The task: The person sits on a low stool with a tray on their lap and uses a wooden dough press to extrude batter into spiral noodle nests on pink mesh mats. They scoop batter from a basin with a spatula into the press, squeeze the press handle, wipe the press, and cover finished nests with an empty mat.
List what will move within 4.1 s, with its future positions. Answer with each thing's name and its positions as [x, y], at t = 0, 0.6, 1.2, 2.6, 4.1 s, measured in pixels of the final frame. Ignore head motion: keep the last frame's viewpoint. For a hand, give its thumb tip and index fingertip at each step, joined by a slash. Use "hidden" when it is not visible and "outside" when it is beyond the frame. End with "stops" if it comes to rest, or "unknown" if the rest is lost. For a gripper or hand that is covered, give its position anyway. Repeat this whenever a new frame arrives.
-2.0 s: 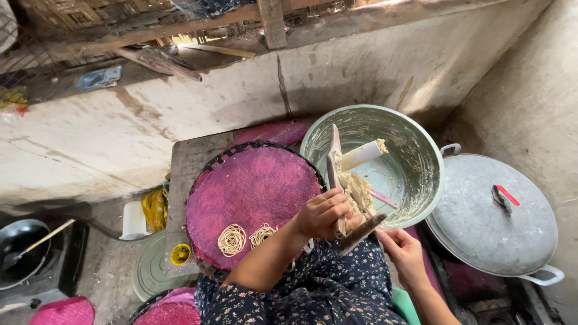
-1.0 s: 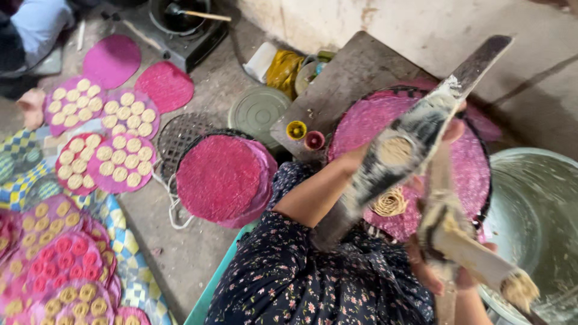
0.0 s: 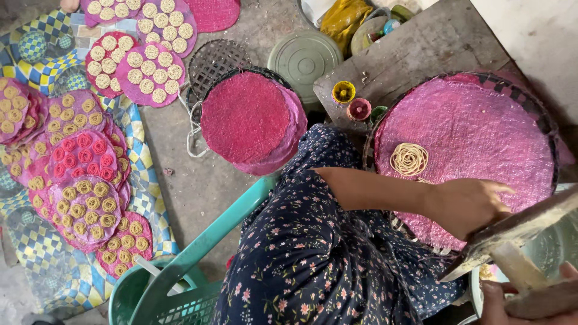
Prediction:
wooden dough press half with barrel: [506, 233] [478, 281] [489, 245] [472, 242] [455, 192]
wooden dough press half with white plunger: [540, 294] [514, 321] [535, 268] [496, 288] [483, 198]
left hand: [491, 239]/[499, 227] [559, 244]/outside [569, 119]/outside [530, 126]/[567, 174] [491, 54]/[537, 69]
right hand: [494, 283]/[562, 271] [463, 298]/[429, 300] outside/[486, 274] outside/[463, 309] [481, 243]/[473, 235]

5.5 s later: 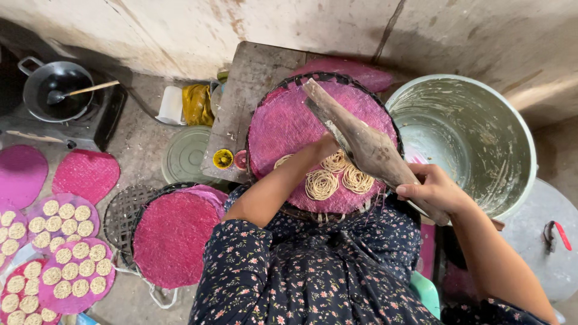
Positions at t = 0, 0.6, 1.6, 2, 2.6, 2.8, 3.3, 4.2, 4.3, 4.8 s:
wooden dough press half with barrel: [345, 144] [353, 122] [320, 135] [311, 132] [318, 132] [325, 130] [361, 121] [378, 162] [361, 151] [324, 129]
wooden dough press half with white plunger: [375, 152] [379, 127] [337, 125] [325, 122] [339, 131] [344, 125] [378, 116] [476, 203] [497, 206] [436, 163]
long wooden spatula: [495, 224] [495, 224] [495, 224] [495, 224] [495, 224] [495, 224] [495, 224] [495, 224] [495, 224] [507, 225]
left hand: [352, 123]/[354, 123] [309, 71]/[338, 74] [239, 51]/[273, 30] [223, 51]/[257, 28] [328, 120]/[330, 120] [322, 117]/[327, 119] [332, 139]/[337, 96] [362, 172]/[358, 166] [359, 163]/[360, 155] [362, 145]/[364, 126]
right hand: [401, 192]/[396, 176] [401, 168]/[391, 159] [369, 147]/[367, 145] [356, 146]/[355, 141] [367, 157]/[361, 148] [369, 153]/[364, 146] [396, 147]/[383, 158] [485, 182]/[512, 140] [528, 188]/[557, 165] [422, 191]/[437, 180]

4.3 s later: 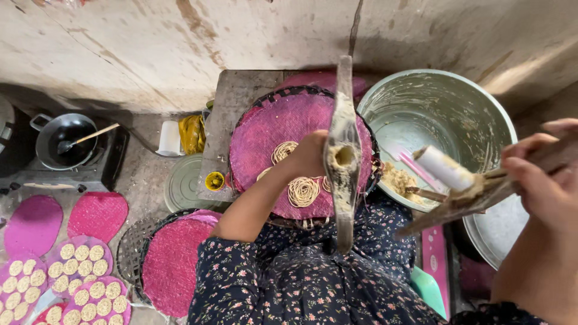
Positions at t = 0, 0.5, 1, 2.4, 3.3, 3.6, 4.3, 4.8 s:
wooden dough press half with barrel: [343, 156] [297, 140] [293, 135] [343, 150] [379, 149] [370, 141] [368, 141] [383, 148]
wooden dough press half with white plunger: [483, 191] [410, 157] [399, 167] [361, 203] [385, 202] [381, 193] [375, 195] [370, 206]
long wooden spatula: [435, 196] [480, 208] [470, 210] [480, 188] [461, 154] [563, 148] [555, 145] [454, 151]
left hand: [344, 168]/[343, 160] [337, 150]/[335, 132] [330, 145]/[328, 126] [354, 168]/[356, 153] [381, 153]/[380, 142] [378, 144]/[378, 134] [373, 138]/[371, 137] [378, 153]/[377, 145]
right hand: [509, 168]/[531, 142] [413, 187]/[426, 174] [475, 222]/[474, 226] [495, 209]/[495, 197] [444, 157]/[428, 139] [530, 135]/[547, 118] [506, 121]/[521, 115] [449, 143]/[447, 138]

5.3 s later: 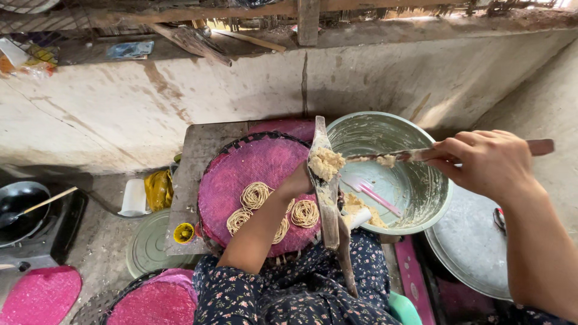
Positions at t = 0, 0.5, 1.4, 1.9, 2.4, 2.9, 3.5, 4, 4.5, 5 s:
wooden dough press half with barrel: [323, 173] [341, 185] [346, 176] [346, 162] [347, 164] [348, 165] [310, 156] [223, 163] [230, 202] [242, 198]
wooden dough press half with white plunger: [346, 233] [338, 246] [344, 233] [350, 221] [352, 221] [351, 230] [338, 216] [303, 222] [295, 174] [242, 185]
long wooden spatula: [420, 155] [372, 171] [378, 161] [450, 154] [402, 170] [407, 183] [411, 179] [395, 218] stops
left hand: [330, 172]/[330, 162] [346, 188]/[342, 177] [342, 182]/[338, 178] [350, 170]/[344, 162] [348, 166]/[343, 159] [356, 174]/[351, 165] [328, 161]/[331, 156] [250, 181]/[255, 166] [244, 206]/[239, 181] [250, 205]/[245, 190]
right hand: [431, 154]/[439, 151] [377, 177]/[379, 171] [382, 163]/[396, 154] [453, 159]/[462, 148] [413, 180]/[425, 173] [408, 193]/[415, 183] [419, 194]/[424, 187] [347, 201]/[334, 191] [303, 185]/[280, 162] [256, 225]/[241, 174]

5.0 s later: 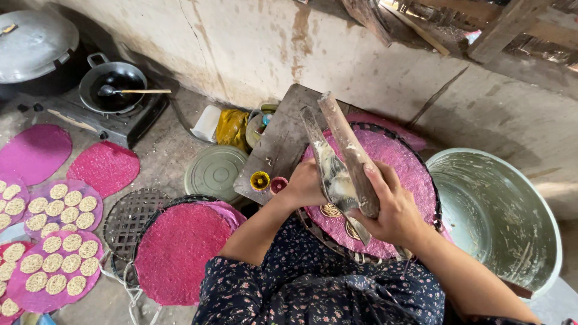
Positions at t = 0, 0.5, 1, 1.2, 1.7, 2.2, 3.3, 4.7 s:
wooden dough press half with barrel: [334, 179] [337, 186] [352, 171] [337, 166] [334, 167] [332, 169] [351, 167] [360, 156]
wooden dough press half with white plunger: [359, 172] [381, 179] [384, 160] [361, 156] [357, 161] [354, 163] [374, 167] [378, 153]
left hand: [338, 189]/[340, 172] [311, 151]/[342, 88] [301, 84]/[324, 82] [278, 89]/[299, 97] [264, 85]/[287, 98] [254, 88]/[277, 102] [331, 170]/[329, 173] [296, 74]/[324, 63]
right hand: [350, 214]/[368, 162] [414, 232]/[365, 206] [415, 195]/[382, 183] [387, 192]/[368, 187] [395, 203]/[380, 191] [385, 209]/[373, 188] [389, 218]/[386, 198] [400, 186]/[397, 181]

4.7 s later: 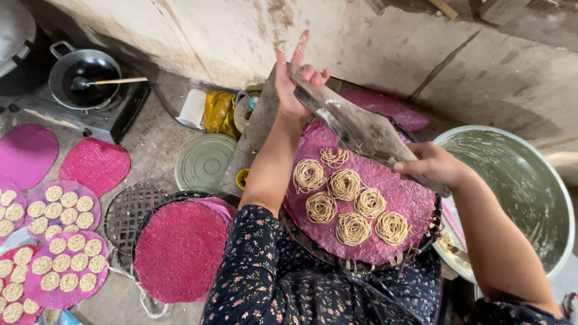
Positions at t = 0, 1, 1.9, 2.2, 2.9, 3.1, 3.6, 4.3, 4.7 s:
wooden dough press half with barrel: [352, 140] [345, 159] [414, 153] [456, 193] [448, 200] [445, 201] [435, 202] [429, 203] [425, 204]
wooden dough press half with white plunger: [372, 135] [364, 152] [440, 156] [485, 197] [475, 206] [471, 206] [461, 210] [452, 210] [449, 211]
left hand: [272, 50]/[305, 32] [273, 77]/[310, 65] [293, 133]/[280, 109] [272, 200]/[255, 181] [292, 190]/[296, 180] [282, 190]/[288, 180] [281, 189]/[288, 180] [276, 185]/[282, 177] [278, 187]/[287, 179]
right hand: [398, 170]/[395, 161] [391, 191]/[387, 174] [436, 211]/[430, 208] [470, 254]/[453, 242] [460, 261]/[445, 250] [458, 261]/[442, 250] [453, 263]/[438, 250] [448, 263]/[434, 250] [446, 264]/[431, 252]

